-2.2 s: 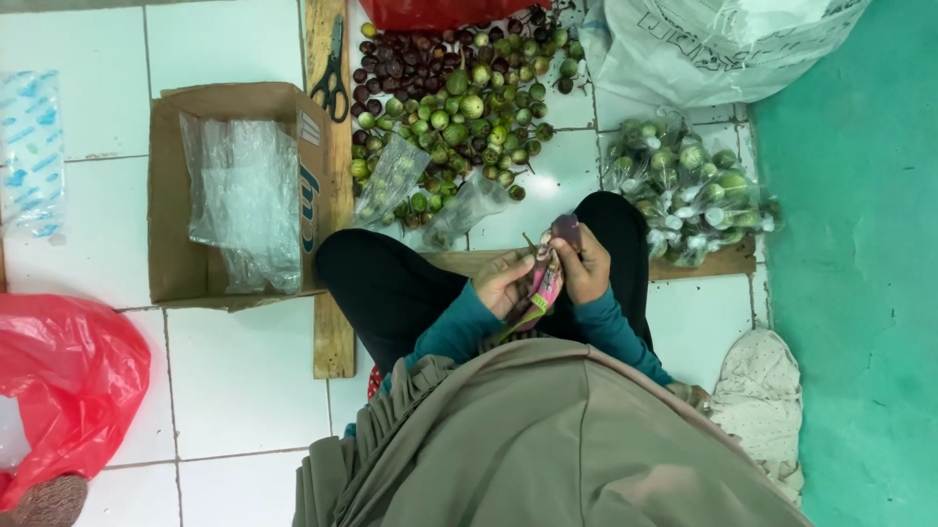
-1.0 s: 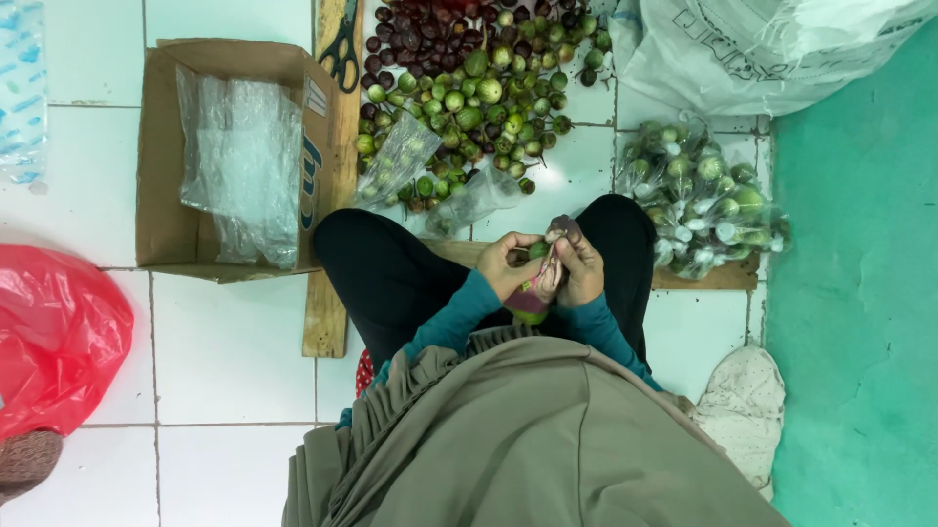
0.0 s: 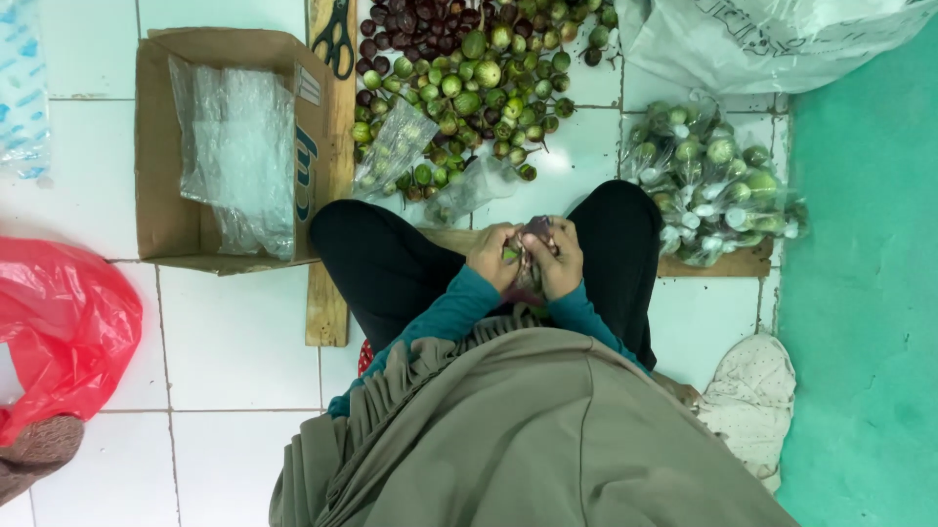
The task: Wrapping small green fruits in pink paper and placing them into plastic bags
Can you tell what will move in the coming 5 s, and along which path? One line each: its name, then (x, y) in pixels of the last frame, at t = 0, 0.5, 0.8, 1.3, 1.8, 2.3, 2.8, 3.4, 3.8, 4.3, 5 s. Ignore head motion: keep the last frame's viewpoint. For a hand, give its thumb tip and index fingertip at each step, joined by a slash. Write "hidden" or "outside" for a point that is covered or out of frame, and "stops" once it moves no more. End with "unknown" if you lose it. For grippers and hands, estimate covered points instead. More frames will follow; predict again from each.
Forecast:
pink multicolored cloth: (535, 261) (532, 255) (541, 255) (545, 272) (526, 262) (531, 250) (543, 236) (526, 244) (525, 262) (522, 255) (527, 272)
small round green fruit: (511, 252) (520, 250) (525, 248) (526, 253) (519, 250) (512, 248) (506, 245) (504, 235) (503, 229) (495, 243) (501, 258)
left hand: (526, 252)/(517, 232) (527, 252)/(528, 238) (527, 260)/(523, 233) (530, 259)/(524, 235) (525, 264)/(517, 243) (522, 267)/(522, 246) (521, 249)/(514, 228) (518, 254)/(513, 228) (499, 232)/(493, 225) (481, 240)/(496, 242) (494, 253)/(501, 255)
right hand: (528, 236)/(535, 246) (518, 256)/(531, 255) (539, 225)/(550, 236) (549, 229)/(560, 236) (505, 251)/(510, 243) (511, 251)/(528, 235) (524, 255)/(516, 235) (521, 252)/(512, 234) (537, 257)/(529, 240) (506, 260)/(500, 257) (522, 263)/(522, 244)

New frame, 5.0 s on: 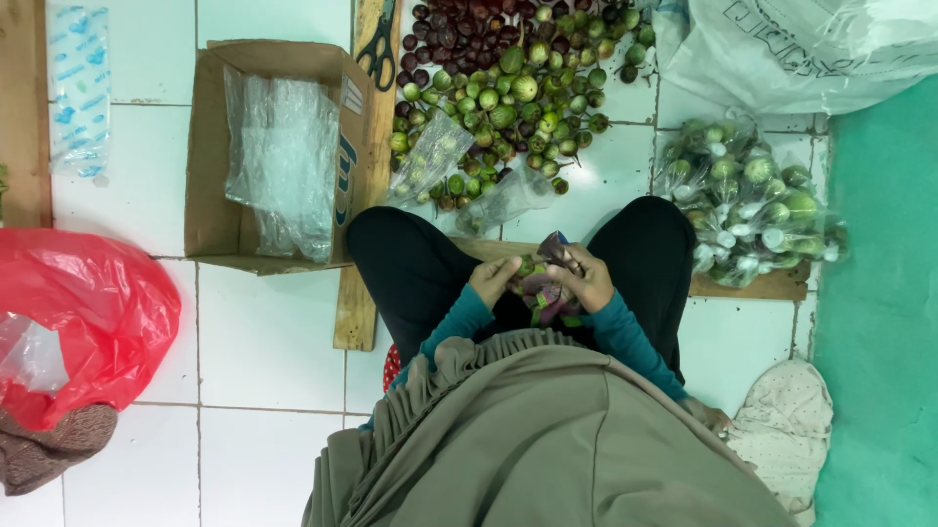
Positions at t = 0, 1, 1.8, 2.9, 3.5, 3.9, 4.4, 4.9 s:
pink multicolored cloth: (551, 278) (552, 198) (541, 238) (531, 229) (551, 259) (537, 260) (543, 232) (542, 246)
small round green fruit: (525, 265) (507, 180) hidden hidden hidden hidden hidden hidden
small round green fruit: hidden hidden hidden (535, 193) (521, 262) (495, 237) (524, 260) (519, 262)
small clear plastic bag: (504, 201) (501, 183) (453, 209) (469, 186) stops
left hand: (518, 259)/(525, 261) (518, 202)/(508, 198) (446, 212)/(443, 200) (457, 285)/(456, 271) (532, 263)/(523, 261) (504, 250)/(486, 222) (528, 266)/(520, 241) (528, 268)/(511, 236)
right hand: (547, 269)/(548, 251) (527, 183)/(544, 176) (518, 219)/(534, 211) (517, 196)/(534, 197) (525, 272)/(537, 246) (545, 259)/(544, 228) (541, 249)/(526, 217) (544, 258)/(523, 235)

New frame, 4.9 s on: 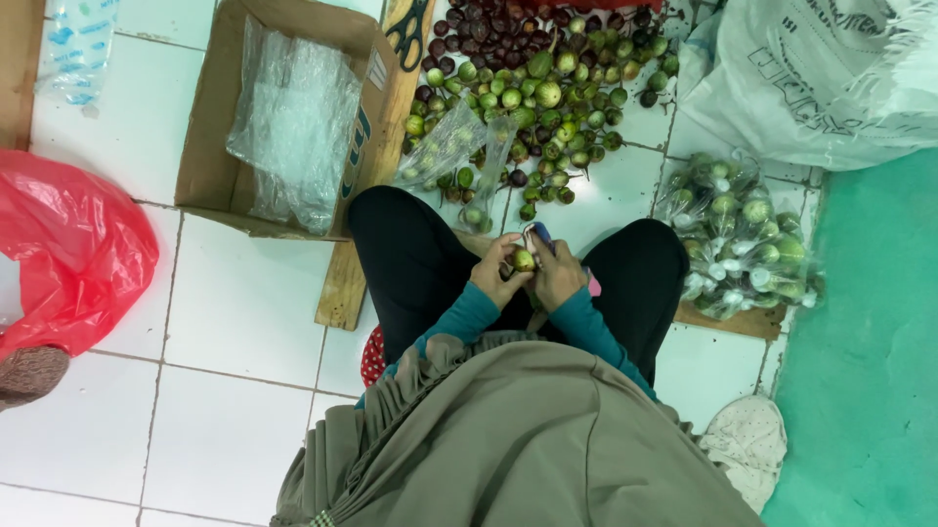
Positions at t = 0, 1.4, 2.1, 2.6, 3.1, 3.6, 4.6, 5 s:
pink multicolored cloth: (545, 249) (553, 241) (546, 250) (550, 251) (545, 254) (544, 268) (538, 255) (539, 231)
small round green fruit: (522, 261) (522, 257) (526, 261) (524, 258) (519, 250) (514, 246) (512, 236) (519, 243)
left hand: (530, 267)/(517, 233) (534, 263)/(525, 237) (529, 271)/(505, 217) (519, 266)/(522, 238) (511, 253)/(517, 249) (509, 249)/(513, 245) (502, 235)/(508, 221) (520, 242)/(520, 215)
right hand: (545, 260)/(529, 235) (568, 252)/(547, 232) (566, 253)/(536, 243) (565, 254)/(548, 238) (556, 257)/(537, 241) (527, 283)/(526, 278) (544, 264)/(532, 247) (539, 237)/(542, 212)

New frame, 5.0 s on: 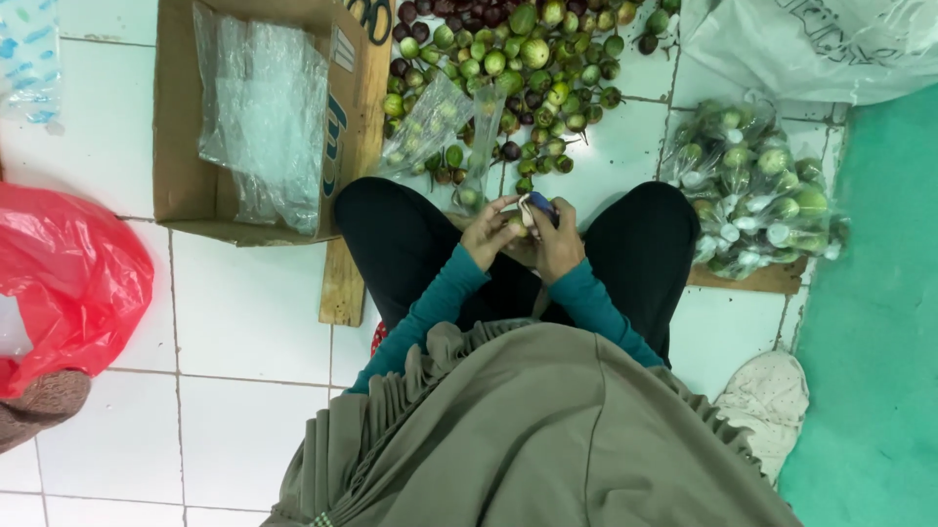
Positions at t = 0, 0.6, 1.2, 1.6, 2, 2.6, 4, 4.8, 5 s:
pink multicolored cloth: (536, 214) (550, 236) (533, 238) (550, 254) (534, 252) (559, 252) (531, 225) (527, 251) (541, 252)
small round green fruit: (517, 225) (520, 241) (515, 246) (511, 253) (512, 250) (491, 244) hidden (500, 222) (496, 214)
left hand: (519, 224)/(516, 195) (518, 244)/(515, 208) (528, 256)/(513, 227) (519, 264)/(509, 238) (519, 263)/(516, 232) (497, 256)/(492, 226) (501, 223)/(509, 229) (495, 216)/(494, 219) (494, 214)/(494, 205)
right hand: (537, 220)/(539, 193) (552, 231)/(542, 220) (539, 243)/(528, 233) (550, 249)/(546, 237) (527, 252)/(525, 231) (565, 241)/(559, 223) (513, 238)/(511, 215) (522, 258)/(511, 245) (546, 251)/(541, 230)

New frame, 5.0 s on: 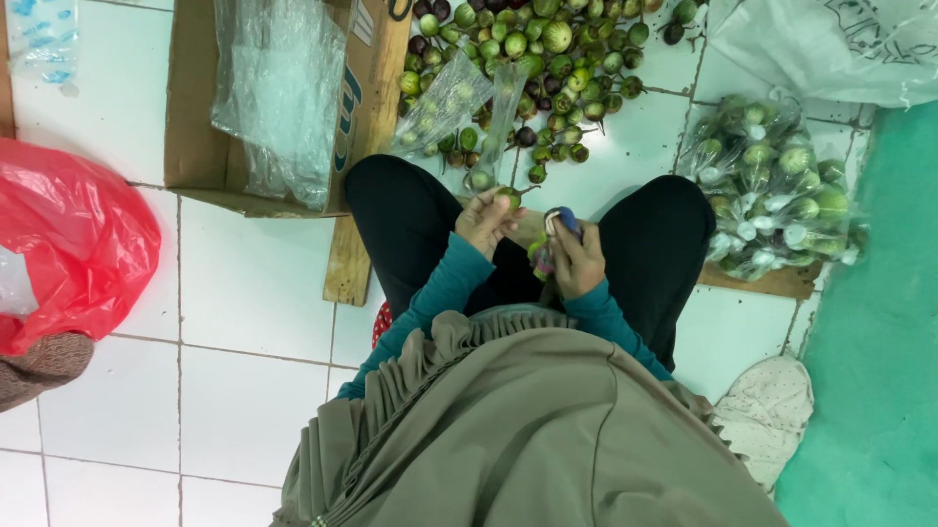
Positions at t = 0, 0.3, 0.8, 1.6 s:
pink multicolored cloth: (551, 239) (532, 227) (540, 230) (541, 236)
small round green fruit: (507, 199) (512, 214) (523, 224) (526, 243)
left hand: (506, 199)/(505, 190) (514, 211)/(510, 202) (536, 232)/(507, 182) (531, 253)/(528, 204)
right hand: (556, 238)/(552, 216) (524, 230)/(525, 206) (536, 234)/(534, 210) (538, 229)/(539, 231)

